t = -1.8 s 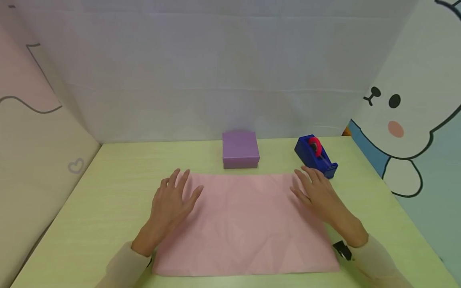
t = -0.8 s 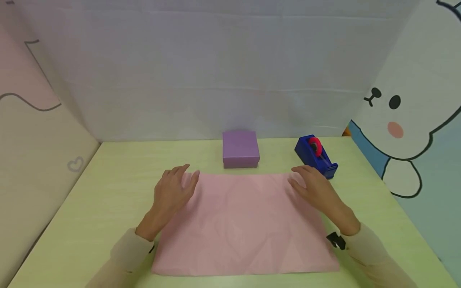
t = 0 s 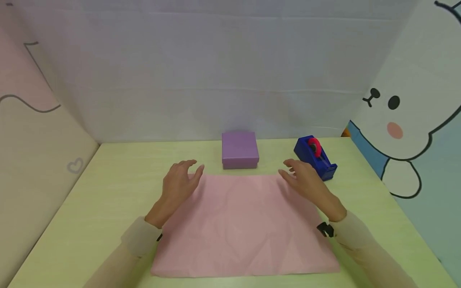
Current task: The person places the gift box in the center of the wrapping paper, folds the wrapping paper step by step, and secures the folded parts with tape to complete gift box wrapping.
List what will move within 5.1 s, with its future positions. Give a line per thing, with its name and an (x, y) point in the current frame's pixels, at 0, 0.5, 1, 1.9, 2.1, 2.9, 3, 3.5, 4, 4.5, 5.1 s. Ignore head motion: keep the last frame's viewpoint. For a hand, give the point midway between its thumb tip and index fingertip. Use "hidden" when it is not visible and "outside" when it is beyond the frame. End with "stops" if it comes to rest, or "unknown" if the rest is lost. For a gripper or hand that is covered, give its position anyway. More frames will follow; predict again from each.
left hand: (199, 165) (201, 161) (204, 157) (212, 153) (214, 152) (220, 149) (220, 149) (226, 149) stops
right hand: (281, 168) (277, 163) (272, 159) (265, 155) (263, 155) (258, 152) (257, 151) (255, 148) (250, 148) stops

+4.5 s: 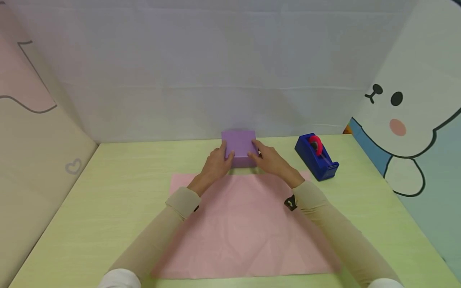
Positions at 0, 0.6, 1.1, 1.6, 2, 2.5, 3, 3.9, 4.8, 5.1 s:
purple square gift box: (239, 148) (239, 148) (240, 149) (239, 148) (239, 148) (240, 151) (240, 156) (240, 168) (242, 181) (243, 186)
left hand: (228, 145) (228, 146) (229, 147) (229, 146) (229, 147) (228, 151) (228, 157) (227, 170) (227, 183) (228, 188)
right hand: (250, 147) (249, 146) (249, 147) (249, 147) (250, 147) (250, 151) (250, 157) (252, 170) (253, 182) (255, 188)

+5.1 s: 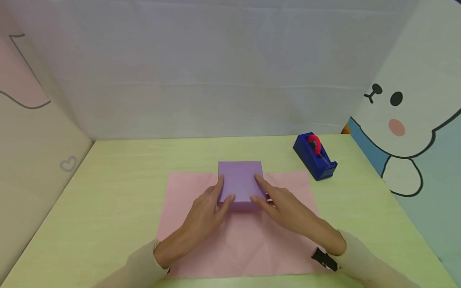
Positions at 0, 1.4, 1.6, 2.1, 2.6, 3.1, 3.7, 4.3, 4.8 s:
purple square gift box: (241, 185) (244, 203) (244, 204) stops
left hand: (226, 187) (228, 206) (229, 208) (229, 209) stops
right hand: (253, 187) (256, 206) (256, 207) (256, 208) stops

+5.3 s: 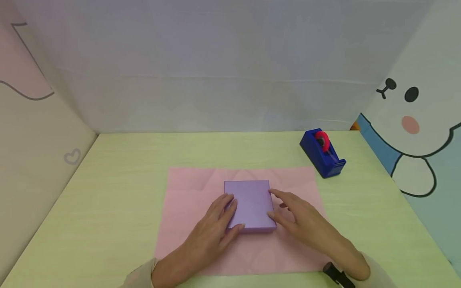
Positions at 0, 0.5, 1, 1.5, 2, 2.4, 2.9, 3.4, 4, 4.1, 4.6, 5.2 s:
right hand: (268, 202) (277, 197) (296, 188) (307, 188) (308, 192) (312, 189) (315, 187) (311, 189) (311, 186) (311, 186) (305, 184) (296, 182)

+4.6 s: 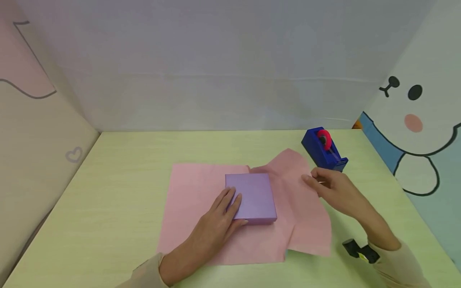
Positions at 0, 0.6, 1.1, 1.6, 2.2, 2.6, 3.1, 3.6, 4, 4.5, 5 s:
purple square gift box: (250, 198) (250, 197) (250, 197) (249, 197) (244, 195) (239, 187) (234, 184) (233, 183) stops
pink and light blue wrapping paper: (249, 231) (249, 231) (247, 231) (247, 231) (251, 224) (250, 220) (249, 213) (249, 211) stops
right hand: (307, 183) (297, 181) (282, 176) (265, 177) (250, 184) (246, 189) (244, 190) (248, 180) (255, 167) (253, 164) (249, 165)

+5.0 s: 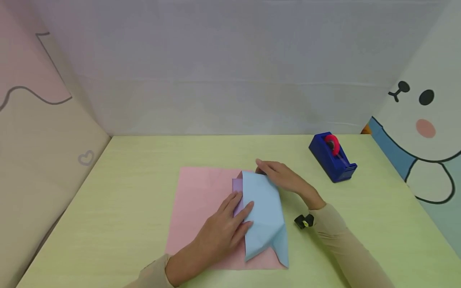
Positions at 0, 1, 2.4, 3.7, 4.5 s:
purple square gift box: (238, 186) (237, 186) (238, 186) (238, 186) (238, 202)
left hand: (251, 214) (251, 214) (251, 214) (250, 214) (257, 235)
right hand: (256, 170) (263, 170) (271, 162) (263, 201) (263, 204)

